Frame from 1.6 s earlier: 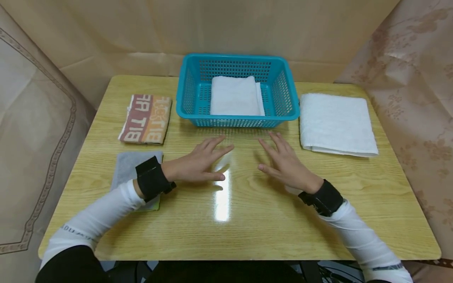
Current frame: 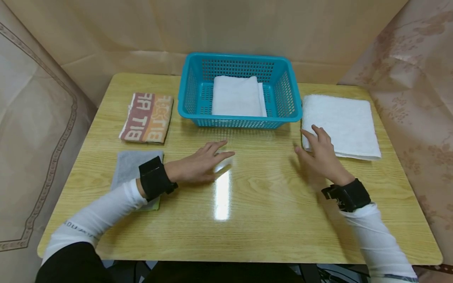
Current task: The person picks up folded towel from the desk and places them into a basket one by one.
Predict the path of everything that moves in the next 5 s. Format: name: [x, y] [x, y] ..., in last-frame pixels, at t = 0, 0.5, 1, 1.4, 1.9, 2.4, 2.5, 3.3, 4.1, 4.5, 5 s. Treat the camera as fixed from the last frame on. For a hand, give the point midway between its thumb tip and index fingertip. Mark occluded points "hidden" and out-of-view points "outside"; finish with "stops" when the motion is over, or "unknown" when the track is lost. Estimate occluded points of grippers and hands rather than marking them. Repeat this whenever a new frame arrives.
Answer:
large folded white towel: [340, 126] [340, 126] [340, 126] [340, 126] [340, 126] [340, 126] [340, 126] [337, 125] [335, 127] [333, 129] [332, 133]
left hand: [226, 165] [223, 166] [221, 169] [220, 170] [219, 172] [219, 173] [219, 173] [218, 173] stops
right hand: [300, 139] [316, 133] [325, 128] [329, 127] [336, 123] [345, 121] [347, 121] [358, 119] [356, 123] [354, 124] [352, 127]

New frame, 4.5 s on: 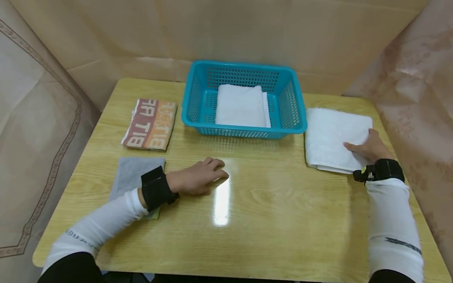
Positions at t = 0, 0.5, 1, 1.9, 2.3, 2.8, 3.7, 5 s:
large folded white towel: [338, 141] [338, 144] [336, 146] [333, 151] [332, 152] [331, 156] [327, 162] [317, 168]
right hand: [360, 136] [358, 139] [357, 142] [355, 145] [354, 146] [353, 148] [349, 153] [340, 157]

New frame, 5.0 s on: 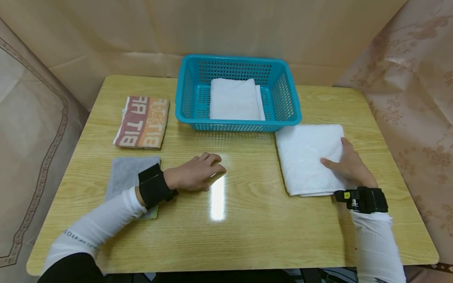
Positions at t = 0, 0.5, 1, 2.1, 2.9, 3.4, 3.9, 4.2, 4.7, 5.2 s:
large folded white towel: [312, 159] [309, 161] [307, 163] [304, 168] [299, 170] [293, 172] [285, 172] [278, 172] [273, 172] [271, 173]

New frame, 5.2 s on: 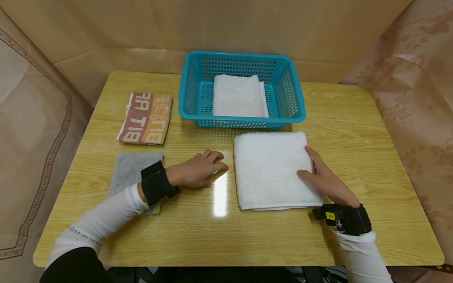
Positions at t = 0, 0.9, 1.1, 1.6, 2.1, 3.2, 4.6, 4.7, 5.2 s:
large folded white towel: [273, 171] [267, 170] [267, 170] [267, 169] [266, 170] [265, 175] [261, 184] [260, 184] [258, 180]
left hand: [220, 177] [220, 177] [222, 177] [235, 175] [234, 167] [246, 175] [239, 183] [238, 183] [237, 180]
right hand: [303, 157] [296, 162] [296, 162] [295, 161] [294, 163] [285, 170] [284, 179] [284, 178] [283, 175]

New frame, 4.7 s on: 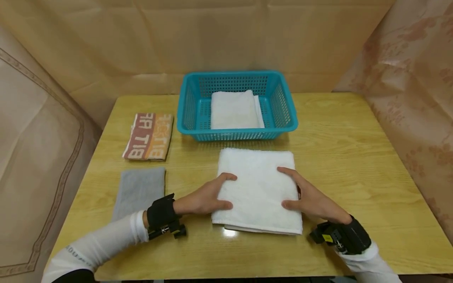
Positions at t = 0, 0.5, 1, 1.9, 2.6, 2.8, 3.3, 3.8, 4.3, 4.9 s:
large folded white towel: [257, 190] [254, 186] [255, 184] [253, 174] [253, 165] [251, 163] [248, 157] [244, 146] [244, 135] [245, 127]
left hand: [236, 190] [233, 188] [233, 186] [229, 177] [227, 169] [225, 167] [222, 162] [219, 152] [219, 141] [220, 133]
right hand: [279, 184] [278, 181] [279, 178] [279, 172] [280, 163] [279, 161] [276, 155] [272, 144] [272, 133] [273, 125]

